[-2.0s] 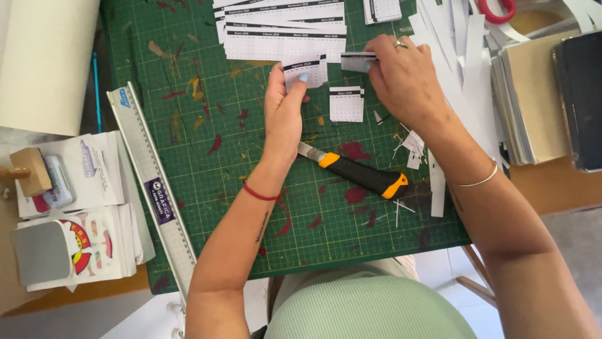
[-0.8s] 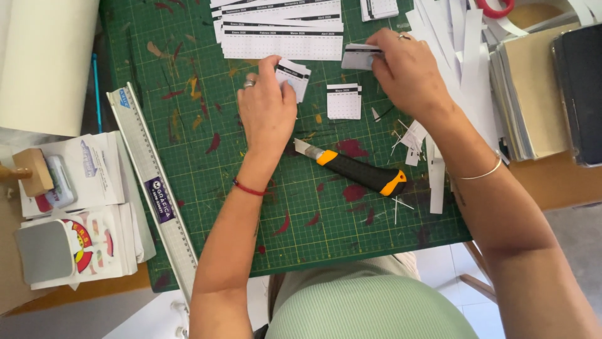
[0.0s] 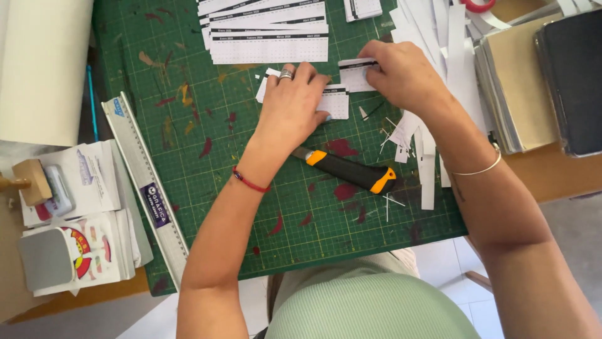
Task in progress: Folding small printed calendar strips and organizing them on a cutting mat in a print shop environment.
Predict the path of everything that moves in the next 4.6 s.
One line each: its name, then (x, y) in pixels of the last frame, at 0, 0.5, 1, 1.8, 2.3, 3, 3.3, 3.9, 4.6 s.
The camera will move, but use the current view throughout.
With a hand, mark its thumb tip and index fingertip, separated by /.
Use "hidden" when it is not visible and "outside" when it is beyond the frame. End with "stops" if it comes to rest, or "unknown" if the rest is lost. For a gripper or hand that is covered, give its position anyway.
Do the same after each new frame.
small stack of calendar cards: (357, 74) (358, 71) (335, 73) (335, 73) (345, 72) (336, 64) (342, 65) (341, 64) (332, 80)
small stack of calendar cards: (335, 102) (328, 96) (315, 88) (325, 95) (324, 95) (323, 88) (318, 90) (325, 89) hidden
left hand: (323, 114)/(324, 80) (321, 107)/(321, 98) (313, 100)/(303, 74) (308, 98)/(320, 89) (318, 104)/(324, 91) (316, 97)/(318, 81) (311, 97)/(318, 84) (311, 97)/(317, 85) (313, 94)/(313, 80)
right hand: (373, 70)/(364, 59) (373, 70)/(362, 49) (351, 76)/(336, 89) (348, 94)/(337, 89) (363, 88)/(343, 80) (348, 82)/(351, 81) (355, 73)/(357, 73) (363, 67)/(346, 69) (356, 87)/(340, 73)

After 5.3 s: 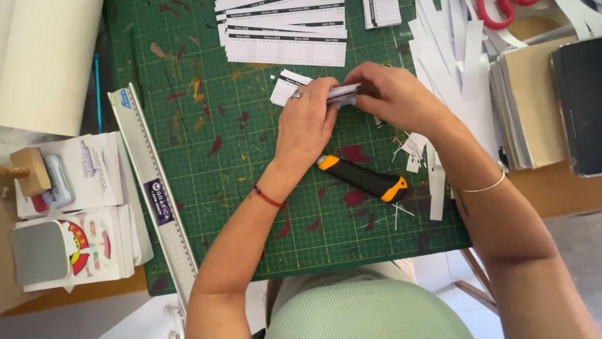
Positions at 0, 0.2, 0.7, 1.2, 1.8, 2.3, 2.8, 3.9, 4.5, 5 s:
small stack of calendar cards: (344, 93) (345, 93) (340, 91) (343, 92) (356, 87) (353, 92) (352, 95) (351, 91) (350, 91) (344, 86)
small stack of calendar cards: (286, 87) (286, 87) (286, 87) (286, 87) (298, 91) (298, 94) (296, 95) (294, 95) (292, 94) (333, 72)
left hand: (334, 104)/(335, 86) (335, 100)/(334, 95) (334, 106)/(331, 81) (332, 105)/(337, 90) (280, 84)/(293, 59) (269, 84)/(285, 75) (272, 78)/(282, 72) (269, 90)/(289, 75) (279, 95)/(283, 89) (319, 80)/(331, 77)
right hand: (358, 99)/(350, 88) (359, 96)/(349, 89) (355, 99)/(354, 99) (359, 95)/(345, 84) (373, 79)/(370, 81) (369, 85)/(368, 92) (368, 85)/(362, 90) (367, 82)/(359, 85) (368, 82)/(361, 84) (361, 79)/(354, 72)

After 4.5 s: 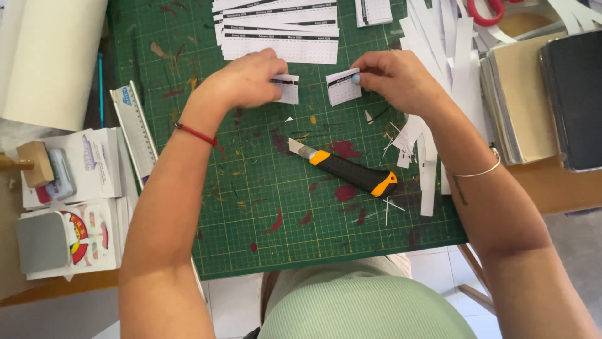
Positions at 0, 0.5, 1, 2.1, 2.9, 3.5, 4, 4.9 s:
small stack of calendar cards: (343, 87) (337, 82) (344, 71) (334, 72) (328, 79) (335, 79) (334, 75) (330, 79)
small stack of calendar cards: (286, 89) (325, 68) hidden hidden hidden hidden hidden hidden
left hand: (274, 91)/(279, 85) (312, 76)/(324, 73) (323, 70)/(332, 66) (330, 81)/(329, 67) (329, 85)/(327, 82) (326, 86)/(324, 82) (340, 82)/(351, 51) (346, 78)/(349, 74)
right hand: (360, 78)/(354, 80) (354, 75)/(346, 68) (356, 76)/(356, 54) (352, 68)/(350, 65) (340, 90)/(325, 60) (350, 79)/(349, 69) (346, 77)/(341, 63) (329, 93)/(325, 53)

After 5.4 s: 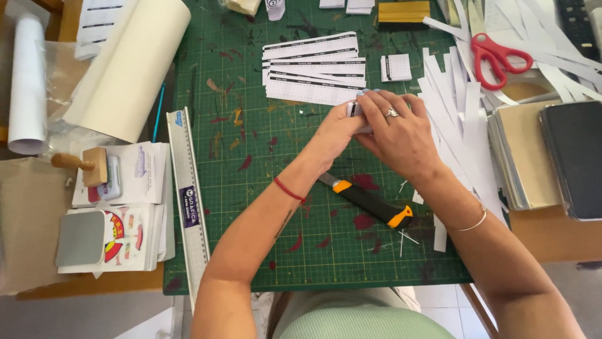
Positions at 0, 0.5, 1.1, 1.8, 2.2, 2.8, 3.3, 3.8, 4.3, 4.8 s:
small stack of calendar cards: (357, 115) (360, 116) (348, 133) (414, 58) (414, 55) (414, 56) (343, 131) (333, 172) (332, 167) (334, 165)
left hand: (377, 121)/(382, 114) (380, 117)/(382, 95) (352, 143)/(353, 102) (301, 231)/(307, 198) (313, 249)/(315, 218) (320, 245)/(321, 216) (335, 193)/(315, 156) (332, 174)/(335, 164) (328, 177)/(332, 163) (325, 178)/(331, 165)
right hand: (356, 129)/(361, 97) (361, 130)/(363, 95) (358, 129)/(356, 123) (432, 43)/(427, 45) (432, 41)/(427, 43) (431, 42)/(427, 44) (360, 128)/(353, 126) (350, 168)/(341, 174) (350, 160)/(342, 162) (353, 157)/(347, 158)

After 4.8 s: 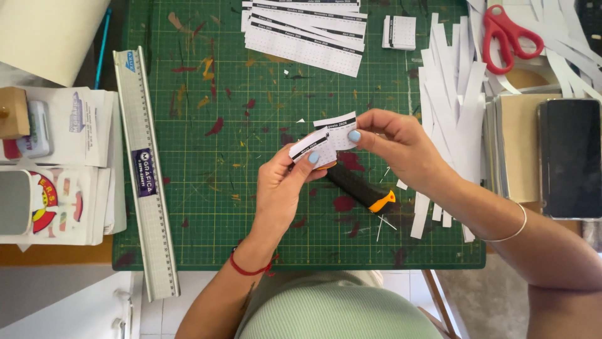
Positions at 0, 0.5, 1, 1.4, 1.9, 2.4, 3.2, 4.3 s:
small stack of calendar cards: (325, 141) (319, 146) (364, 107) (363, 103) (377, 103) (377, 104) (367, 108) (413, 35)
left hand: (313, 155)/(320, 141) (317, 152)/(324, 142) (326, 156)/(312, 116) (347, 124)/(344, 90) (358, 109)/(353, 112) (361, 112)/(356, 113) (361, 112)/(359, 112) (370, 84)/(374, 68)
right hand: (348, 135)/(341, 135) (340, 148)/(329, 144) (392, 105)/(386, 106) (386, 106)/(384, 102) (401, 116)/(400, 84) (384, 130)/(384, 109) (390, 113)/(376, 96) (426, 23)/(425, 21)

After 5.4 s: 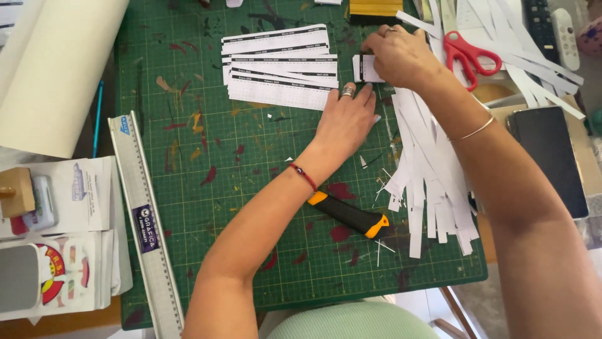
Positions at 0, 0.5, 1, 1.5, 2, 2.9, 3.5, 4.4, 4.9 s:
small stack of calendar cards: (373, 69) (372, 70) (373, 68) (367, 69) (365, 68) (366, 73) (349, 108) (342, 115) (347, 117)
left hand: (376, 116)/(371, 92) (379, 115)/(371, 94) (377, 114)/(370, 94) (376, 113)/(370, 94) (375, 112)/(370, 95) (352, 81)/(344, 42) (336, 112)/(340, 96) (336, 124)/(338, 106) (335, 125)/(336, 101)
right hand: (384, 52)/(365, 45) (375, 64)/(372, 55) (379, 64)/(370, 54) (376, 67)/(366, 53) (369, 73)/(364, 52) (373, 79)/(372, 61) (362, 100)/(359, 90) (349, 126)/(351, 104) (359, 132)/(357, 105)

